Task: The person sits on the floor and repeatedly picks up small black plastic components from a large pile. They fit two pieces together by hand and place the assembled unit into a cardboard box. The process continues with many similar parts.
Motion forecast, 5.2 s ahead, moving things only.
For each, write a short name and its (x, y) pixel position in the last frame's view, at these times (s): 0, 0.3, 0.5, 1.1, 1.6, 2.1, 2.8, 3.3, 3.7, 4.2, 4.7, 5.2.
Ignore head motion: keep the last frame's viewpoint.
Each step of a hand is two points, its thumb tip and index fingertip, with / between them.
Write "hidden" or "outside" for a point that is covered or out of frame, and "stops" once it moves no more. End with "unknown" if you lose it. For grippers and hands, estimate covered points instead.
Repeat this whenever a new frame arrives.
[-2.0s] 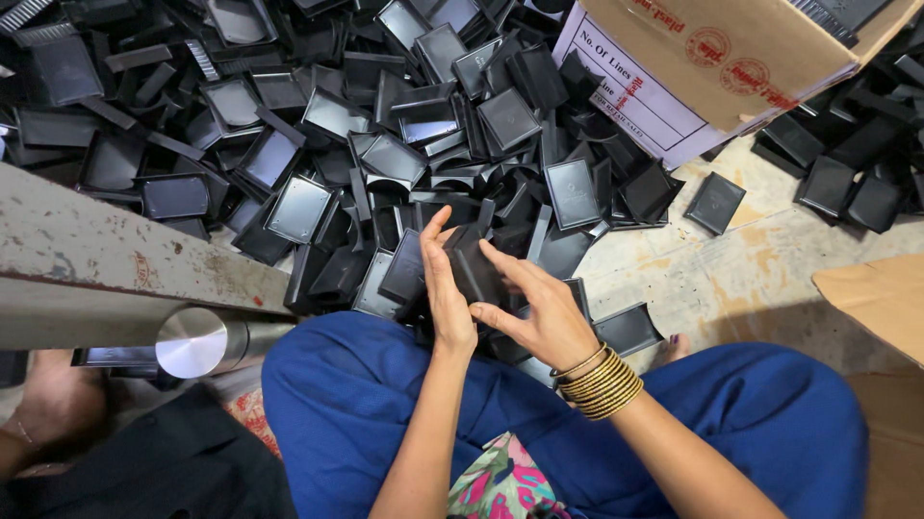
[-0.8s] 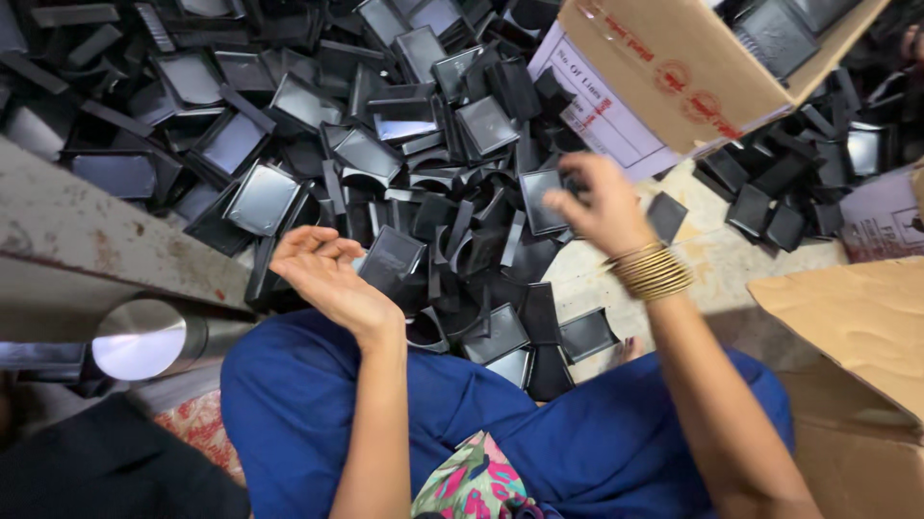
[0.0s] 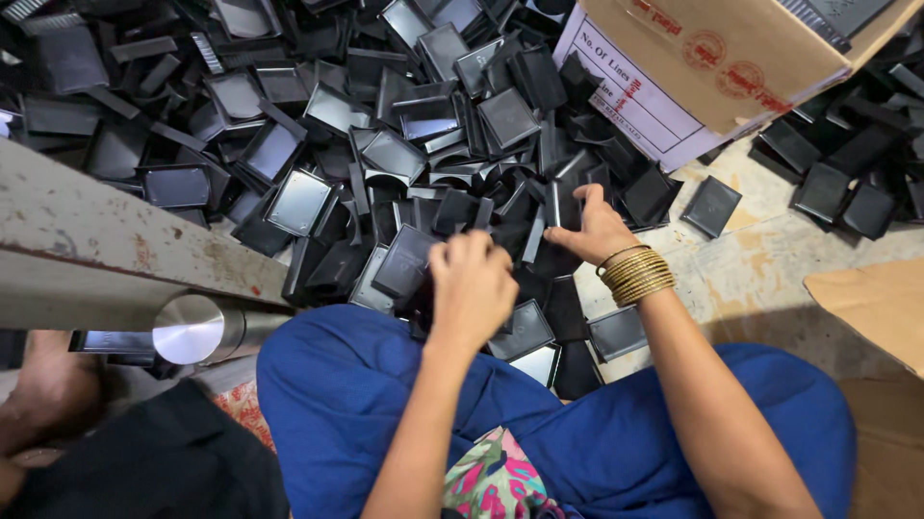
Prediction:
black plastic case half: (567, 205) (553, 179) (569, 189) (633, 196) (646, 204) hidden hidden hidden hidden hidden hidden hidden
black plastic case half: hidden hidden hidden hidden hidden hidden hidden hidden (617, 190) (502, 251) (494, 266) (497, 259)
left hand: (501, 280)/(497, 258) (511, 263)/(494, 228) (537, 292)/(531, 287) (512, 276)/(521, 237) (467, 234)/(435, 189) (560, 350)/(553, 352) (586, 321)/(579, 281) (590, 318)/(592, 292) (536, 253)/(547, 234) (475, 236)/(482, 222) (461, 238)/(480, 218) (455, 238)/(486, 214)
right hand: (548, 237)/(582, 192) (561, 223)/(568, 172) (578, 232)/(584, 172) (630, 244)/(648, 175) (636, 237)/(669, 185) (516, 240)/(541, 187) (660, 197)/(684, 177) (634, 172)/(665, 152) (619, 226)/(637, 199) (514, 283)/(532, 234) (507, 291)/(515, 243) (510, 273)/(512, 248)

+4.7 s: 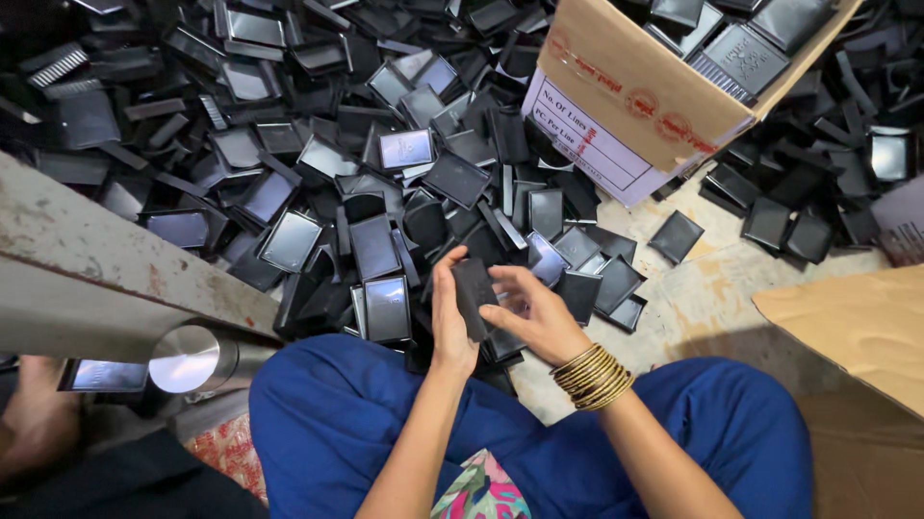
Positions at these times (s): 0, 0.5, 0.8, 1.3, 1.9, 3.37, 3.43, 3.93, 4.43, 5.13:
left hand: (444, 271)/(461, 253) (439, 270)/(466, 249) (440, 272)/(462, 251) (440, 272)/(466, 251) (431, 275)/(458, 250) (251, 134)/(221, 94) unknown
right hand: (487, 318)/(494, 274) (490, 302)/(492, 279) (475, 326)/(489, 277) (477, 323)/(491, 256) (469, 337)/(476, 268) (545, 327)/(530, 287) (550, 333)/(536, 289) (544, 340)/(520, 294) (539, 317)/(531, 289) (534, 252)/(522, 217)

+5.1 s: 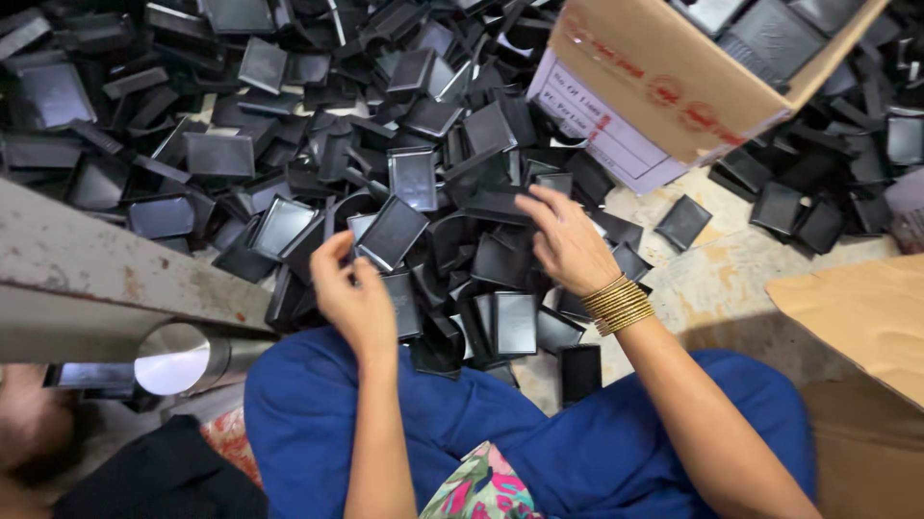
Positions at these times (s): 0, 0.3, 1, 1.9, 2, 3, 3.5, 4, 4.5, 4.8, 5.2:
black plastic case with ribbed edge: (391, 232) (396, 226) (398, 262) (456, 279) (462, 279) (433, 279) (429, 283) (425, 287) (656, 1) hidden hidden
black plastic case with ribbed edge: hidden hidden hidden hidden hidden hidden hidden hidden (500, 327) (500, 327) (487, 307)
black plastic case half: hidden hidden hidden hidden hidden hidden hidden hidden hidden (486, 229) (517, 225)
left hand: (365, 260)/(348, 238) (411, 261)/(401, 239) (430, 268)/(370, 235) (429, 260)/(430, 227) (431, 260)/(435, 229) (411, 252)/(416, 228) unknown
right hand: (538, 240)/(525, 203) (531, 245)/(540, 235) (504, 258)/(526, 233) (487, 264)/(491, 257) (479, 271)/(484, 262) (436, 323)/(444, 246) unknown

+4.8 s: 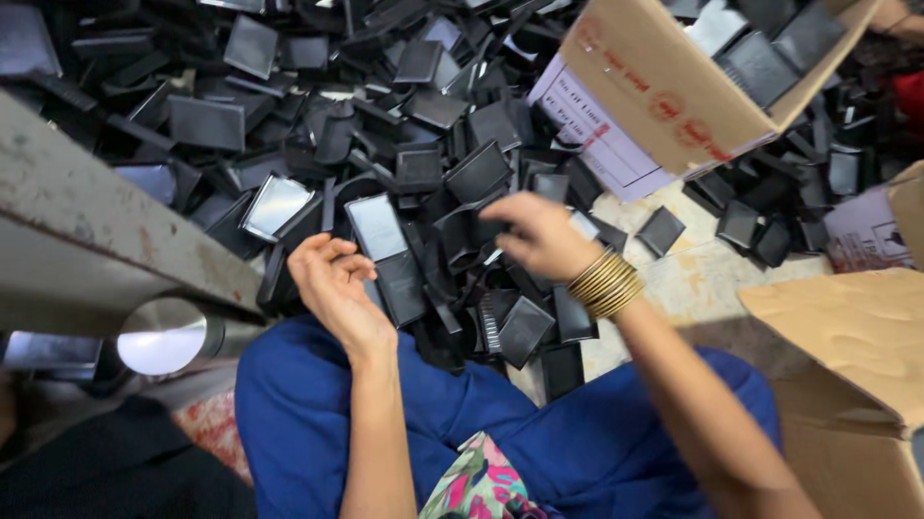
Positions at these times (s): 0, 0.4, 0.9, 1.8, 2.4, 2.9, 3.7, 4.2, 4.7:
black plastic case with ribbed edge: (495, 320) (485, 299) (472, 274) (451, 259) (438, 266) (437, 269) hidden hidden hidden
black plastic case half: (488, 223) (512, 222) hidden hidden hidden hidden hidden hidden hidden
left hand: (309, 254)/(324, 240) (485, 340)/(491, 317) (473, 272)/(466, 260) (425, 245)/(434, 224) (411, 244)/(409, 208) (417, 241)/(413, 249) (394, 177)/(389, 163) (294, 156)/(229, 96) (394, 178)/(369, 146)
right hand: (508, 238)/(491, 210) (528, 227)/(533, 217) (529, 245)/(508, 216) (460, 299)/(477, 269) (453, 310)/(453, 240) (454, 298)/(459, 261) (571, 236)/(557, 214) (534, 312)/(521, 277) (502, 279)/(506, 236)

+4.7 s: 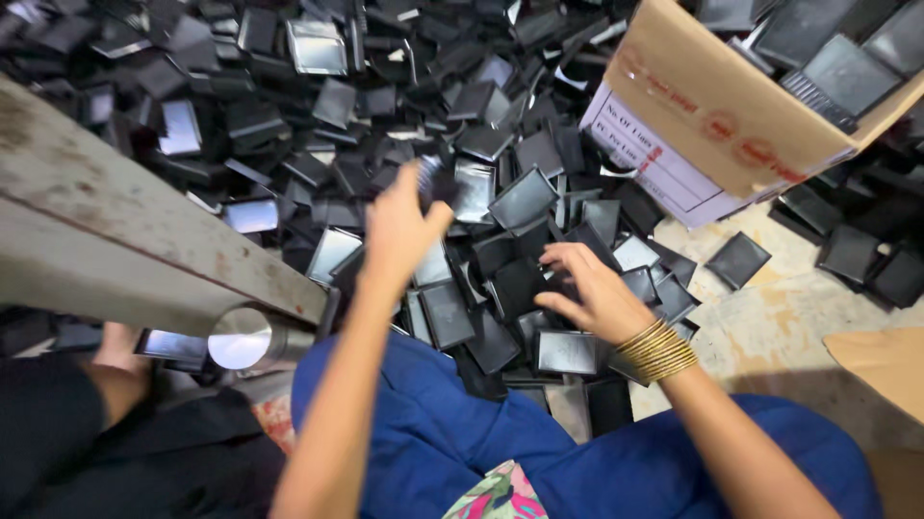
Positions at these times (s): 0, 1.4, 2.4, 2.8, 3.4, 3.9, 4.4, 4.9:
black plastic case with ribbed edge: (435, 183) (497, 283) (491, 320) (782, 47) hidden hidden hidden hidden
black plastic case half: hidden hidden hidden hidden hidden (405, 294) (449, 292) (455, 299)
black plastic case half: hidden hidden hidden hidden hidden (489, 267) (473, 286) (474, 293)
left hand: (441, 207)/(422, 179) (466, 280)/(479, 249) (483, 278)/(468, 304) (399, 280)/(417, 264) (417, 266)/(415, 248) (376, 271)/(384, 252) (436, 271)/(454, 255) (430, 272)/(452, 247)
right hand: (540, 305)/(545, 262) (509, 318)/(521, 252) (506, 339)/(505, 315) (662, 156)/(646, 136) (476, 279)/(473, 261) (507, 273)/(506, 253) (464, 318)/(489, 275) (469, 329)/(480, 259)

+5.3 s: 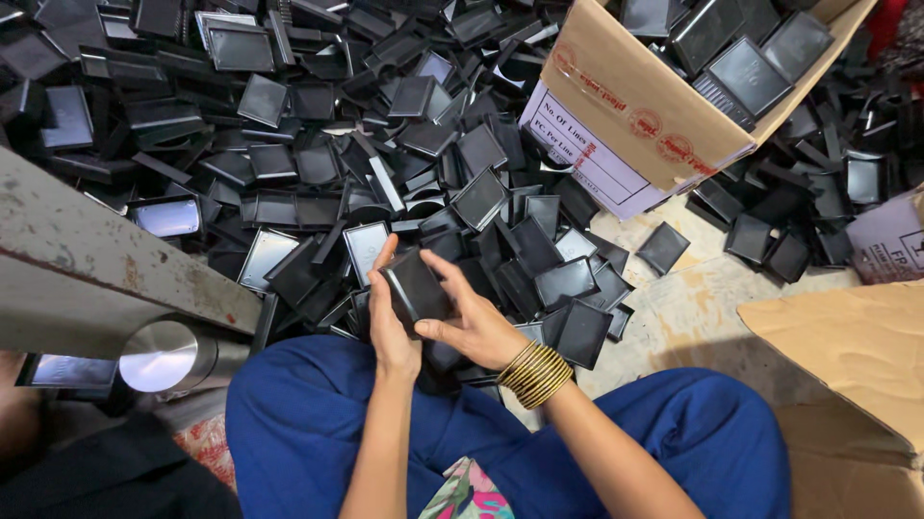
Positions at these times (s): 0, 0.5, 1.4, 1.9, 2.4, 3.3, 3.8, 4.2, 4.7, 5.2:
black plastic case half: (401, 297) (446, 312) hidden hidden hidden hidden hidden hidden hidden hidden
black plastic case half: (420, 288) (457, 310) hidden hidden hidden hidden hidden hidden hidden hidden
left hand: (369, 273)/(392, 245) (440, 268)/(428, 296) (374, 216)/(341, 208) (349, 292)/(295, 300) (340, 224)/(356, 236) (335, 242)/(336, 245) (521, 355)/(520, 341) (558, 421)/(579, 406) (478, 287)/(470, 249) (409, 243)/(389, 209)
right hand: (420, 327)/(427, 254) (472, 337)/(466, 310) (471, 335)/(437, 289) (494, 268)/(492, 247) (412, 354)/(400, 373) (432, 340)/(439, 282) (615, 260)/(633, 245) (591, 255)/(629, 261) (456, 319)/(446, 277) (577, 262)/(618, 249)

